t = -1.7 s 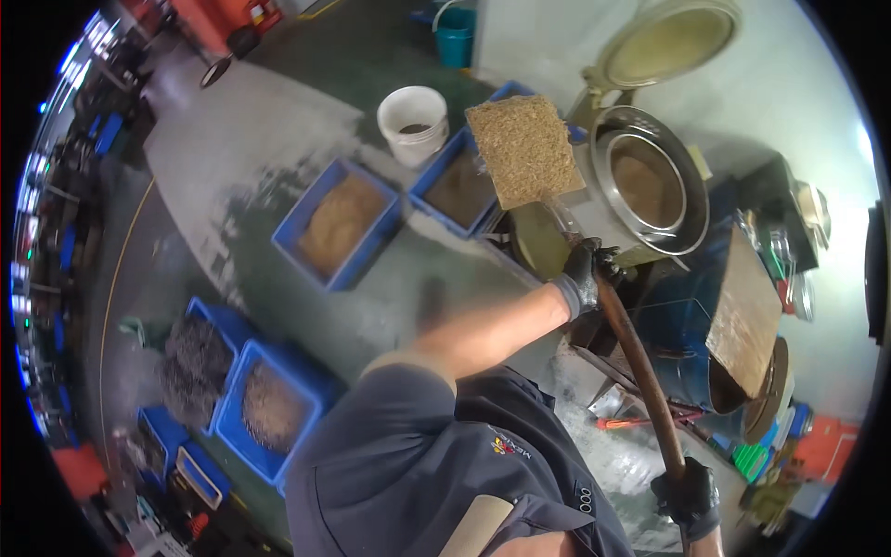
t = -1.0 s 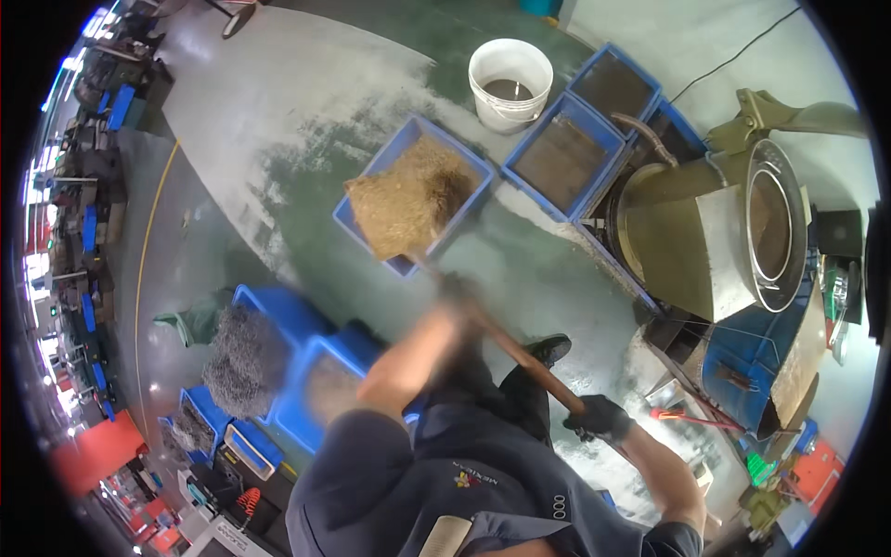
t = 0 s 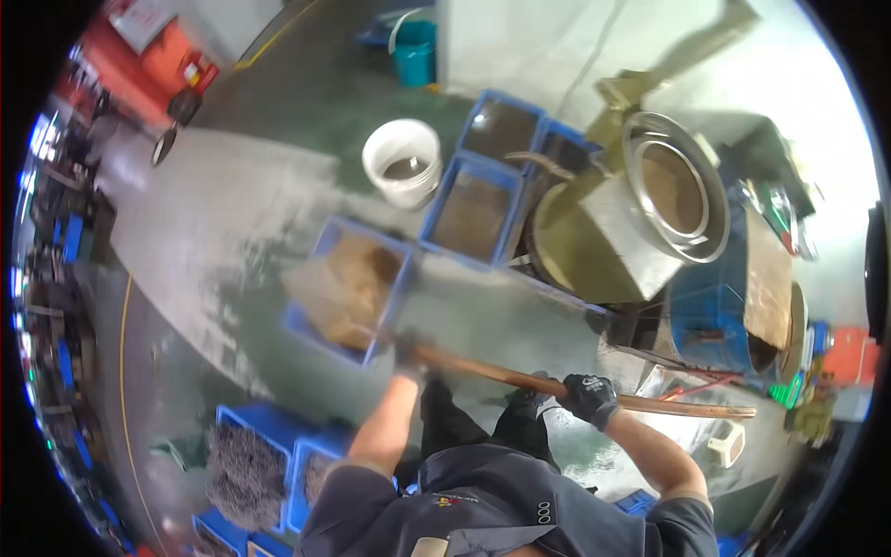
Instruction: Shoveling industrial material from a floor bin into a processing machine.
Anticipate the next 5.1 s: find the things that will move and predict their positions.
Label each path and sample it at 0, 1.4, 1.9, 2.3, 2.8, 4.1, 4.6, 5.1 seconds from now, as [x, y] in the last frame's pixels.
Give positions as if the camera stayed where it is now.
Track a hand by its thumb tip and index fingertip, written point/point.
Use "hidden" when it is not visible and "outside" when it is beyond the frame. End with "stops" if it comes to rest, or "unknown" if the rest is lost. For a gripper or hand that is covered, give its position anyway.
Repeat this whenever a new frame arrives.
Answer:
wooden-handled metal shovel: [487, 372] [764, 195] [729, 262] [724, 284] [717, 300] [724, 306] [701, 338] [499, 364]
left hand: [405, 329]/[412, 336] [729, 187]/[736, 186] [715, 253]/[725, 258] [701, 267]/[703, 272] [716, 281]/[716, 287] [719, 276]/[725, 289] [692, 296]/[705, 307] [472, 325]/[479, 330]
right hand: [564, 396]/[570, 386] [843, 193]/[845, 175] [803, 307]/[803, 307] [766, 329]/[769, 335] [737, 383]/[739, 391] [726, 449]/[728, 456] [726, 478]/[728, 482] [594, 450]/[600, 448]

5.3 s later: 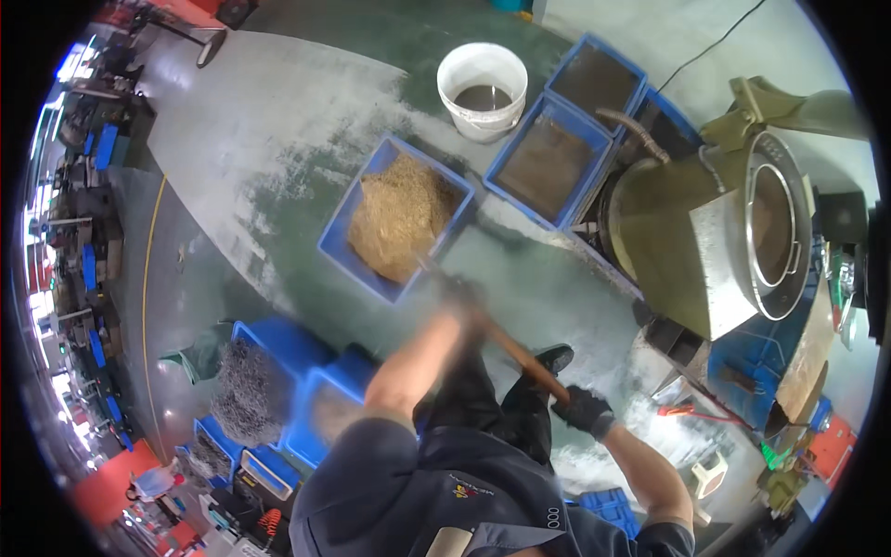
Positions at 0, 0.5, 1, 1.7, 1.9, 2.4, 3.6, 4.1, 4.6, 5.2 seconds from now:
wooden-handled metal shovel: [496, 331] [484, 317] [545, 338] [790, 371] [838, 329] [825, 289] [773, 356] [769, 353] [759, 350] [770, 349]
left hand: [453, 268]/[463, 275] [425, 258]/[428, 262] [528, 308]/[533, 304] [811, 369]/[810, 377] [839, 300]/[840, 302] [783, 251]/[792, 255] [772, 323]/[771, 331] [768, 319]/[769, 332] [756, 314]/[756, 322] [769, 338]/[772, 346]
right hand: [558, 405]/[568, 400] [544, 363]/[546, 349] [638, 424]/[642, 420] [753, 506]/[758, 503] unknown

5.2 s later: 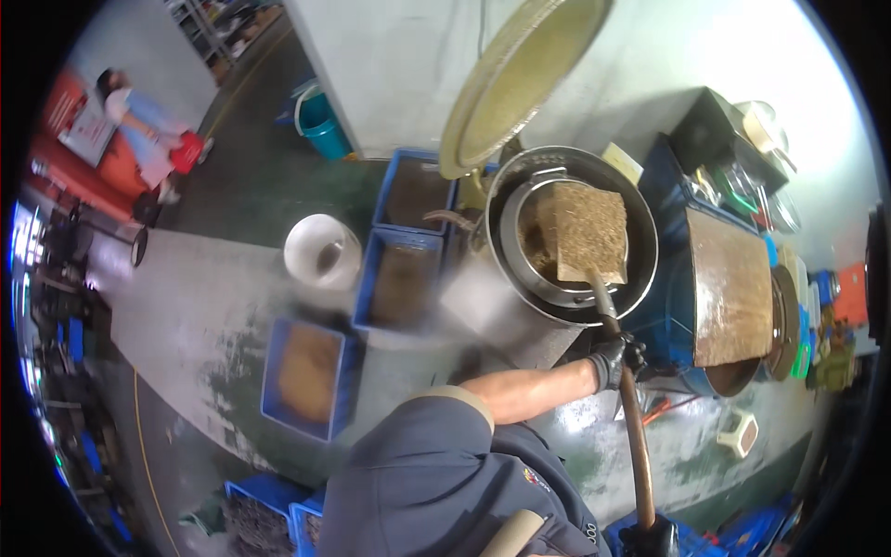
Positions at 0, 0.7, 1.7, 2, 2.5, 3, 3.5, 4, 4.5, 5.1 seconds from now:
wooden-handled metal shovel: [621, 355] [602, 421] [372, 456] [370, 448] [406, 462] [430, 460] [456, 458] [583, 404] [590, 422] [545, 413]
left hand: [634, 336]/[638, 344] [604, 374]/[613, 379] [351, 429]/[349, 430] [336, 420]/[339, 420] [336, 416]/[343, 417] [320, 414]/[322, 420] [349, 424]/[355, 419] [605, 402]/[601, 402] [595, 344]/[597, 353] [579, 359]/[577, 368]
right hand: [629, 525]/[635, 529] [667, 537]/[677, 538] [425, 488]/[436, 484] [417, 472]/[425, 468] [426, 479]/[436, 476] [455, 477]/[457, 474] [529, 474]/[532, 462] [599, 518]/[601, 519] [572, 532]/[565, 538] [490, 539]/[487, 546]

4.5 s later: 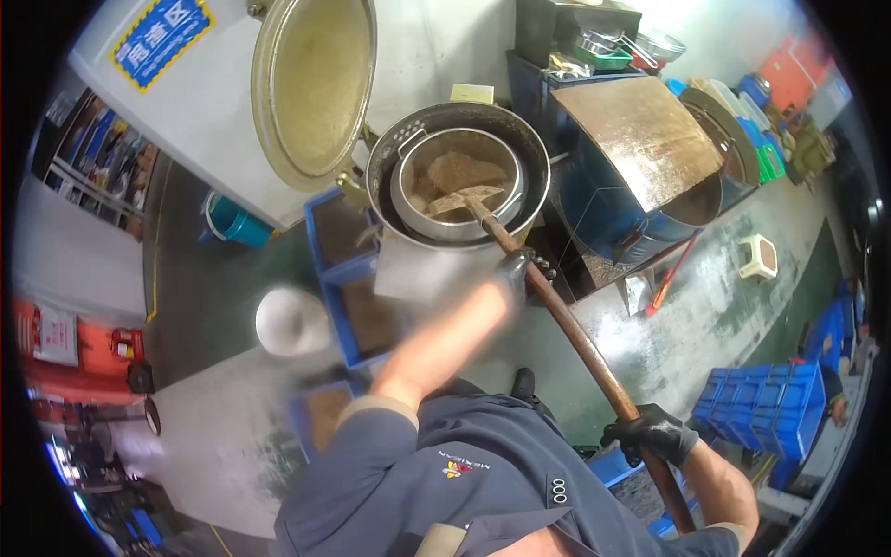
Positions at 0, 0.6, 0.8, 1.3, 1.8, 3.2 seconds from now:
wooden-handled metal shovel: [564, 317] [507, 331] [532, 265] [541, 259] [557, 302] [547, 320]
left hand: [532, 250]/[539, 256] [517, 269]/[520, 277] [535, 221]/[539, 231] [533, 214]/[536, 224] [526, 226]/[534, 237] [542, 400]/[554, 379]
right hand: [612, 431]/[612, 441] [521, 476]/[526, 486] [607, 460]/[618, 460] [699, 427]/[705, 417] [692, 425]/[693, 421] [642, 534]/[656, 531]

